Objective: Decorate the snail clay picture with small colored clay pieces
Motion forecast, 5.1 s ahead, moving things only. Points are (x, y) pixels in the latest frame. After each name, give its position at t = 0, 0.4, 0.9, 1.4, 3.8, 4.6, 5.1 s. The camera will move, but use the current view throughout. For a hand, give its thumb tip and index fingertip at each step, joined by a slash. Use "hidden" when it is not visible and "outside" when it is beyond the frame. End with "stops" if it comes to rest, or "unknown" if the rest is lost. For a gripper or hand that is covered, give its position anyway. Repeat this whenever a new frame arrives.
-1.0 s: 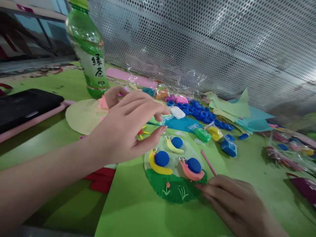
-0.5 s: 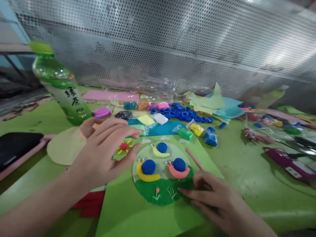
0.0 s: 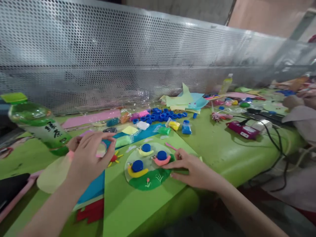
salmon pink clay bag: (71, 155) (78, 150) (85, 144) (91, 140) (149, 131) stops
purple clay bag: (89, 134) (89, 134) (89, 134) hidden (97, 133) (130, 151) (127, 156)
left hand: (113, 142)/(113, 138) (92, 135)/(91, 133) unknown
right hand: (172, 177)/(162, 169) (171, 175)/(162, 169) (151, 140)/(144, 142) (144, 138)/(139, 138) (155, 131)/(153, 131) (138, 149)/(141, 150) (139, 151)/(142, 157)

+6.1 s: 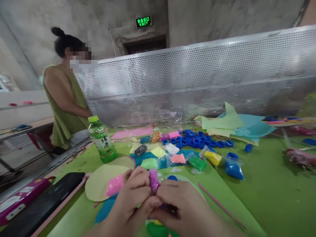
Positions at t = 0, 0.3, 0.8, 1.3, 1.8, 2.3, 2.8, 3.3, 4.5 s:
purple clay bag: (154, 180) (153, 186) (156, 178) (156, 180) (156, 175) (159, 169) (149, 188) (150, 190) (146, 184)
left hand: (156, 194)/(150, 209) (152, 197)/(146, 213) (159, 193)/(151, 203) (158, 196)/(155, 209) (159, 191)/(154, 201) (162, 189)/(158, 203) (167, 216)/(147, 190) (150, 192)/(152, 183) (151, 186)/(148, 174)
right hand: (147, 208)/(165, 215) (148, 221)/(165, 226) (151, 205)/(169, 211) (162, 208)/(175, 210) (165, 198)/(166, 204) (169, 190)/(176, 200) (172, 192)/(184, 205) (163, 190)/(163, 194) (172, 170)/(171, 180)

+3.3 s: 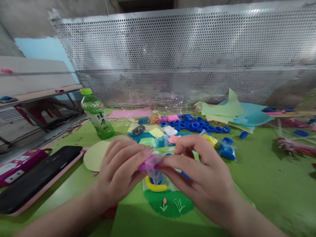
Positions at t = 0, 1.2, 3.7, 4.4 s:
purple clay bag: (150, 163) (145, 158) hidden (108, 143)
left hand: (149, 165)/(152, 156) (150, 160)/(147, 149) unknown
right hand: (164, 164)/(163, 167) (175, 146)/(172, 155) (157, 183)/(165, 188) (154, 201)/(145, 198)

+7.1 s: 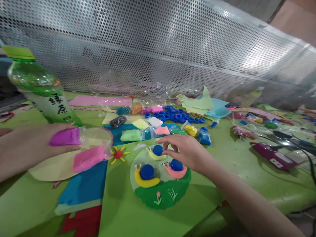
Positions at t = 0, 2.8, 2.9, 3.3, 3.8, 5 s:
right hand: (165, 151)/(156, 144) (159, 145)/(158, 145) (159, 145)/(158, 146) (161, 144)/(160, 148) (165, 142)/(166, 145) (198, 181)/(190, 180)

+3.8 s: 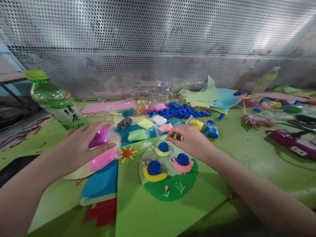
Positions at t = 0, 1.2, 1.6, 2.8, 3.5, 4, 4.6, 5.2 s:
salmon pink clay bag: (165, 128) (165, 128) (165, 128) (165, 128) (165, 128) (167, 127) (174, 120) (178, 124)
purple clay bag: (100, 137) (100, 136) (94, 136) (88, 136) (89, 140) (115, 132) (100, 137) (100, 137)
left hand: (112, 141)/(109, 122) (113, 139)/(110, 124) (111, 138)/(108, 121) (109, 137)/(104, 120) (105, 142)/(103, 128) (122, 130)/(122, 123) (152, 126)/(153, 120) (160, 131)/(156, 117)
right hand: (169, 139)/(170, 141) (204, 173)/(197, 173) (203, 179)/(197, 178) (202, 192)/(195, 177) (193, 121)/(190, 117) (168, 129)/(167, 121) (173, 124)/(174, 121) (167, 126)/(162, 124)

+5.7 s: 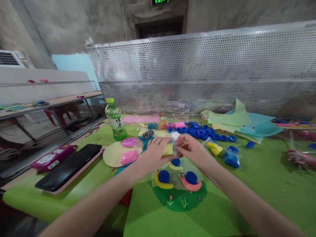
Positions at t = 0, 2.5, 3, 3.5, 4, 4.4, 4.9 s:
pale yellow clay bag: (168, 149) (180, 143) (183, 143) (170, 158) (163, 159) (166, 162) (169, 166)
left hand: (176, 156)/(171, 140) (139, 128)/(138, 129) unknown
right hand: (176, 147)/(177, 144) (189, 141)/(192, 136) (188, 137)/(193, 131) (172, 158)/(173, 138) (166, 155)/(173, 161) (172, 164)/(174, 168) (175, 164)/(177, 169)

